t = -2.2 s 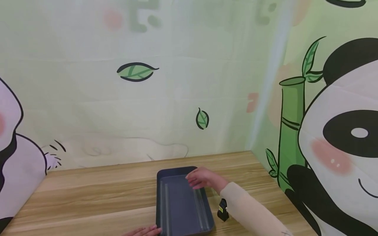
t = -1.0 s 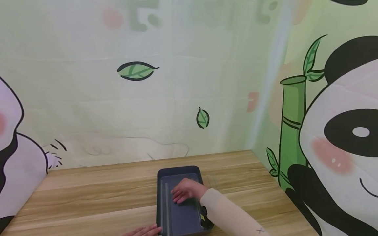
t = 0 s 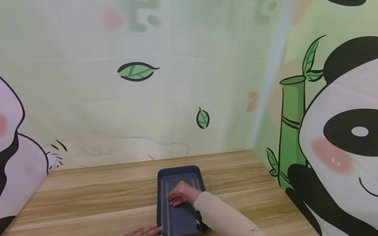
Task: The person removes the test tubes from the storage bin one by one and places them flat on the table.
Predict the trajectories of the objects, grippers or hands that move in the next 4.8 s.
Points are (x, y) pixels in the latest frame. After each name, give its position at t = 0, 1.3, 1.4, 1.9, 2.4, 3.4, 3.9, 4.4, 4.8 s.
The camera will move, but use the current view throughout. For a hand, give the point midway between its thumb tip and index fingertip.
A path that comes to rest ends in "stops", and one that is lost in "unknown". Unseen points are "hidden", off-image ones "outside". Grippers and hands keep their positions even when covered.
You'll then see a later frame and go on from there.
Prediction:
clear glass test tube: (168, 208) (168, 207) (168, 207) (168, 203) (170, 200) (181, 184) (191, 182) (205, 182) (216, 181)
right hand: (167, 192) (166, 191) (165, 191) (167, 187) (168, 183) (178, 168) (186, 167) (199, 167) (209, 166)

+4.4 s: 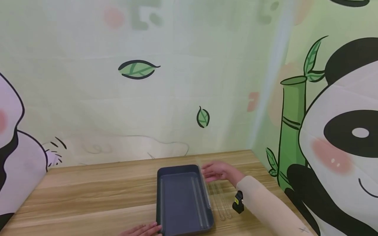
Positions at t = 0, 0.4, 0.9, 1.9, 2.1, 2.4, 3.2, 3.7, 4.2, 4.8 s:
clear glass test tube: (205, 182) (215, 180) (228, 181) (231, 191) (229, 192) (228, 192) stops
right hand: (199, 166) (209, 165) (220, 165) (222, 175) (220, 176) stops

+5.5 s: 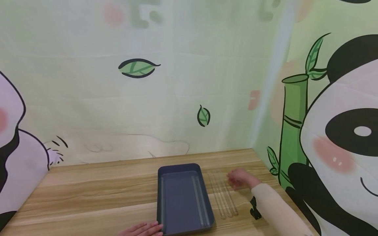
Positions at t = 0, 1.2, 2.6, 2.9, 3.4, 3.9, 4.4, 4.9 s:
clear glass test tube: (197, 200) (197, 200) (197, 200) (197, 200) (192, 201) (187, 203) (179, 202) (178, 200)
right hand: (223, 173) (212, 161) (194, 175) (193, 177) (188, 184) (182, 189) (176, 186) (175, 183)

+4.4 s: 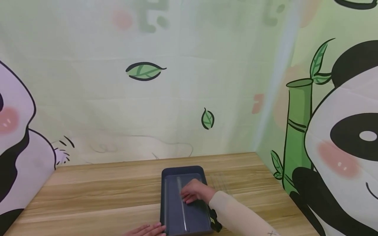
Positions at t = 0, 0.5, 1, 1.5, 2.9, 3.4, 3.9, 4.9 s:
clear glass test tube: (182, 204) (182, 202) (180, 199) (179, 196) (192, 183) (208, 183) (225, 181) (237, 187)
right hand: (179, 188) (178, 185) (177, 182) (176, 180) (188, 169) (201, 167) (216, 164) (228, 173)

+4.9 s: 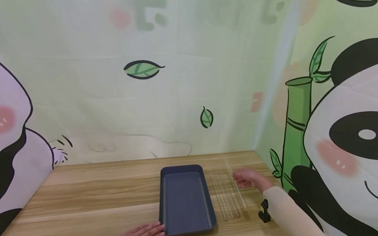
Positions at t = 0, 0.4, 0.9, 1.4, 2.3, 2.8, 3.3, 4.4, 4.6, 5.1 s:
clear glass test tube: (236, 186) (237, 187) (237, 191) (235, 193) stops
right hand: (227, 172) (226, 174) (226, 176) (226, 179) (226, 180) (224, 179) (226, 178) (230, 177) (228, 174) (216, 171)

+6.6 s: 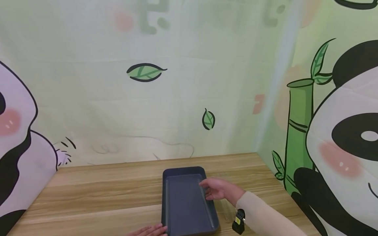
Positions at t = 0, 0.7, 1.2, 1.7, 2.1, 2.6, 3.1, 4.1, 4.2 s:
clear glass test tube: (207, 205) (202, 205) (198, 206) (192, 205) (189, 205) (188, 204) (185, 203) (195, 192) (196, 192)

